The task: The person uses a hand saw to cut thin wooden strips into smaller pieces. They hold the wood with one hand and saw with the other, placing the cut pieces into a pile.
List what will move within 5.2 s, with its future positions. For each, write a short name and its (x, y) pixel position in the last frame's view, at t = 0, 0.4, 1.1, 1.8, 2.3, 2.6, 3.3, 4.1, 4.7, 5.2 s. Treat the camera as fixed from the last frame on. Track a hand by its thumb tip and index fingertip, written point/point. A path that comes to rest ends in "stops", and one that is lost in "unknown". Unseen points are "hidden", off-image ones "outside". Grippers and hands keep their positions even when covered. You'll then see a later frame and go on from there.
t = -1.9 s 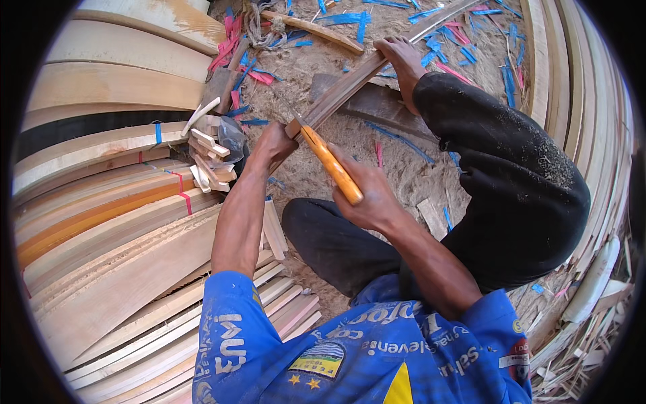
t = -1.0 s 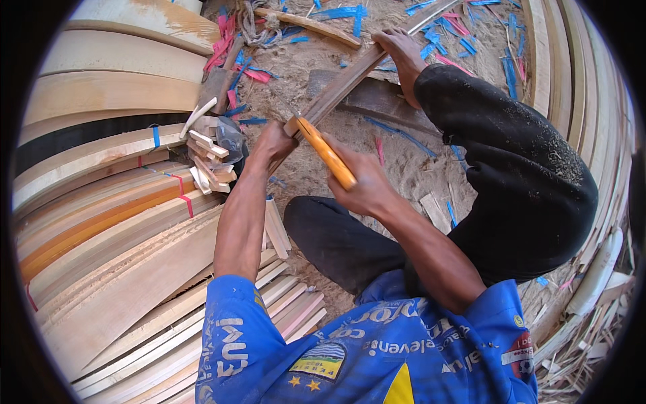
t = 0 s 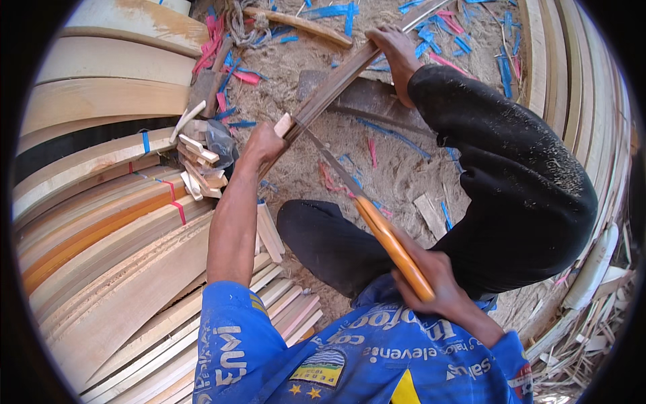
hand saw with orange wooden handle: (364, 206) (317, 153) (327, 154) (374, 220) (354, 173) (370, 178) (416, 101) (454, 49) (382, 109) (395, 120)
bundle of long thin wooden strips: (351, 68) (350, 70) (352, 68) (349, 66) (355, 57) (355, 57) (355, 57) (356, 52) (373, 44) (337, 76)
short pale wooden stick: (283, 125) (279, 128) (283, 123) (279, 120) (242, 166) (232, 227) (204, 209) (304, 140) (295, 149) (274, 177)
bunch of short wooden pieces: hidden hidden hidden hidden (257, 193) (252, 238) (227, 209) (200, 171) stops
left hand: (288, 147)/(277, 142) (282, 137)/(272, 133) (284, 138)/(273, 133) (278, 139)/(273, 133) (262, 176)/(257, 168) (246, 229)/(243, 219) (217, 204)/(217, 205) (295, 109)/(299, 115) (294, 126)/(296, 122) (270, 148)/(269, 147)
right hand: (401, 274)/(395, 225) (354, 223)/(348, 174) (361, 212)/(352, 169) (406, 286)/(404, 240) (396, 244)/(391, 193) (427, 279)/(433, 205) (524, 241)/(520, 179) (535, 287)/(537, 247) (471, 293)/(499, 197) (473, 291)/(498, 203)

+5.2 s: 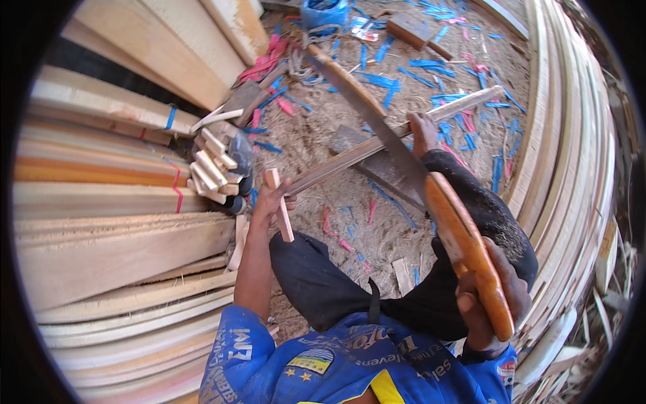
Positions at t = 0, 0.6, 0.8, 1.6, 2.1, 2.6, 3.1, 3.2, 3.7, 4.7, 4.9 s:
hand saw with orange wooden handle: (434, 187) (451, 170) (449, 166) (443, 174) (442, 178) (434, 178) (434, 179) (435, 181) (436, 186) (374, 279) (352, 236)
short pale wooden stick: (280, 205) (323, 171) (323, 170) (319, 172) (318, 172) (320, 172) (320, 173) (320, 172) (322, 169) (306, 176) (306, 173)
left hand: (288, 179)/(282, 178) (346, 163)/(346, 160) (346, 163)/(347, 160) (343, 165)/(343, 162) (343, 162)/(342, 158) (345, 165)/(345, 161) (347, 167)/(344, 162) (347, 169)/(343, 162) (336, 168)/(335, 163) (298, 186)/(299, 179) (301, 183)/(300, 176)
right hand: (463, 296)/(482, 242) (495, 274)/(514, 228) (493, 274)/(500, 244) (488, 279)/(489, 253) (485, 284)/(490, 252) (479, 283)/(487, 243) (480, 284)/(491, 239) (479, 284)/(491, 238) (464, 289)/(485, 236) (397, 336)/(403, 304) (375, 297)/(380, 260)

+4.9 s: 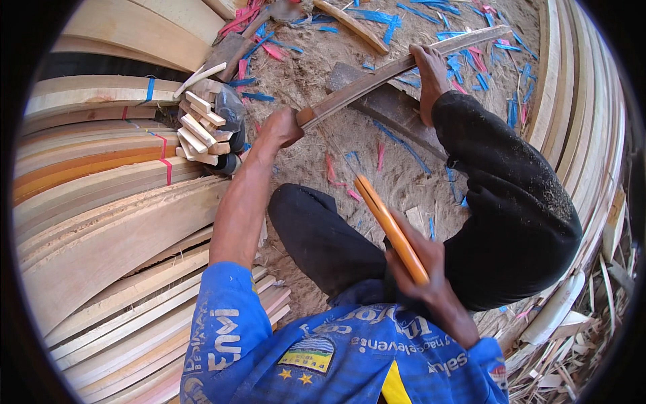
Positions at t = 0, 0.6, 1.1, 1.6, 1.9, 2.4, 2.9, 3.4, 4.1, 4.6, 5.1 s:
hand saw with orange wooden handle: (361, 184) (335, 161) (376, 220) (403, 261) (333, 144) (370, 202) (397, 248) (398, 243) (342, 162) (368, 207) (389, 242)
right hand: (392, 256)/(397, 212) (366, 237)/(367, 190) (392, 282)/(396, 237) (412, 299)/(415, 257) (356, 212)/(356, 164) (388, 262)/(391, 216) (408, 292)/(415, 247) (410, 287)/(413, 244) (369, 233)/(373, 185) (383, 263)/(387, 217) (398, 287)/(405, 244)

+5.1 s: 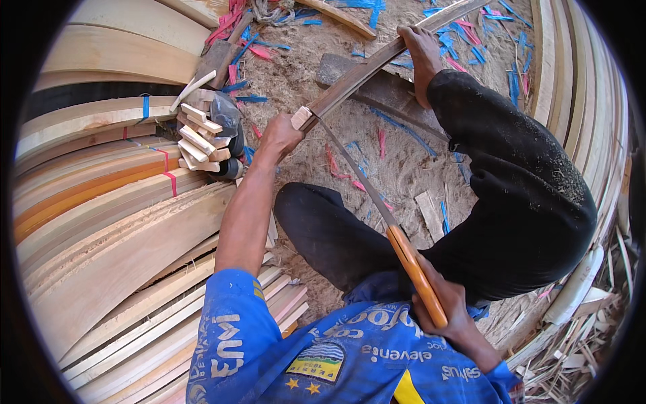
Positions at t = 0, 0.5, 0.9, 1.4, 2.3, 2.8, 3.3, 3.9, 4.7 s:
hand saw with orange wooden handle: (395, 233) (390, 216) (372, 194) (356, 157) (353, 167) (355, 164) (376, 185) (568, 57) (573, 73)
bundle of long thin wooden strips: (370, 65) (374, 56) (376, 56) (389, 48) (389, 48) (389, 48) (389, 48) (388, 47) (370, 59)
short pale wooden stick: (300, 118) (288, 103) (291, 100) (262, 114) (212, 202) (170, 160) (244, 174) (317, 118) (278, 152)
bunch of short wooden pieces: hidden hidden hidden (268, 140) (224, 199) (190, 147) stops
left hand: (297, 133)/(294, 126) (281, 116)/(279, 112) (281, 116)/(277, 110) (273, 129)/(267, 117) (213, 179)/(216, 176) (161, 134)/(161, 144) (234, 142)/(238, 148) (309, 78)/(310, 93) (273, 118)/(272, 127)
right hand: (408, 279)/(411, 234) (414, 289)/(419, 242) (397, 267)/(401, 217) (386, 218)/(382, 175) (392, 224)/(380, 180) (395, 225)/(383, 180) (433, 263)/(434, 206) (604, 219)/(588, 218) (613, 236)/(595, 231)

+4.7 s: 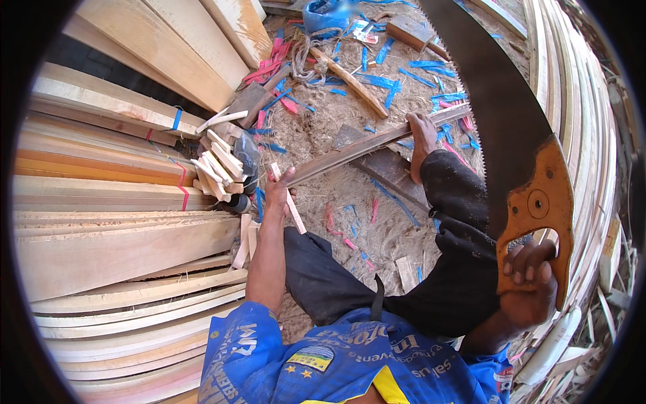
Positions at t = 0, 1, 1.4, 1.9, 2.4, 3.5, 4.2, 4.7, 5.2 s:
hand saw with orange wooden handle: (520, 162) (516, 148) (509, 143) (504, 142) (504, 148) (369, 240) (385, 282) (363, 239) (337, 187)
short pale wooden stick: (289, 199) (294, 178) (321, 165) (320, 165) (322, 163) (318, 174) stops
left hand: (292, 169)/(288, 176) (316, 170)/(305, 156) (340, 158)/(341, 158) (340, 159)/(339, 155) (337, 163)/(336, 156) (305, 183)/(308, 177) stops
right hand: (547, 269)/(534, 270) (547, 256)/(537, 266) (550, 258)/(539, 267) (547, 261)/(537, 268) (539, 269)/(531, 274) (385, 300)/(393, 267) (393, 320)/(399, 284) (373, 294)/(380, 259) (356, 256)/(360, 218)

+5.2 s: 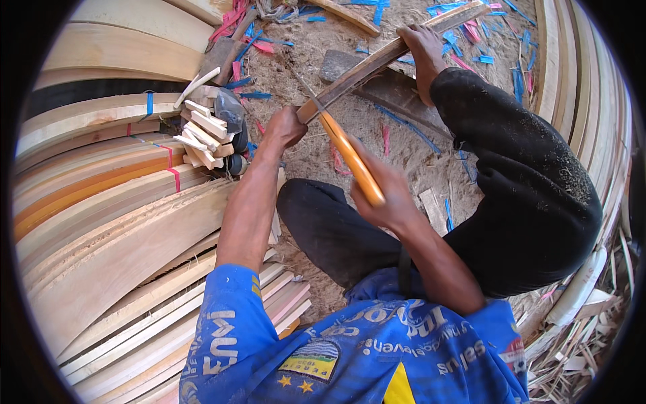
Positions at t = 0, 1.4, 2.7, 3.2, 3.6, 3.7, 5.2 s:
hand saw with orange wooden handle: (327, 120) (334, 125) (338, 129) (366, 173) (344, 137) (402, 218) (337, 116)
bundle of long thin wooden strips: (370, 64) (370, 68) (369, 64) (370, 60) (372, 61) (378, 57) (382, 49)
short pale wooden stick: (306, 112) (306, 113) (301, 107) (300, 107) (299, 102) (305, 99) (203, 164)
left hand: (299, 127)/(300, 117) (300, 127)/(298, 120) (294, 122)/(293, 114) (295, 123)/(295, 114) (293, 117)/(292, 111) (297, 119)/(295, 112) (209, 140)/(217, 139)
right hand: (367, 202)/(364, 153) (366, 197)/(362, 149) (368, 196)/(365, 149) (394, 236)/(392, 186) (373, 209)/(370, 161) (417, 276)/(421, 227) (365, 161)/(358, 123)

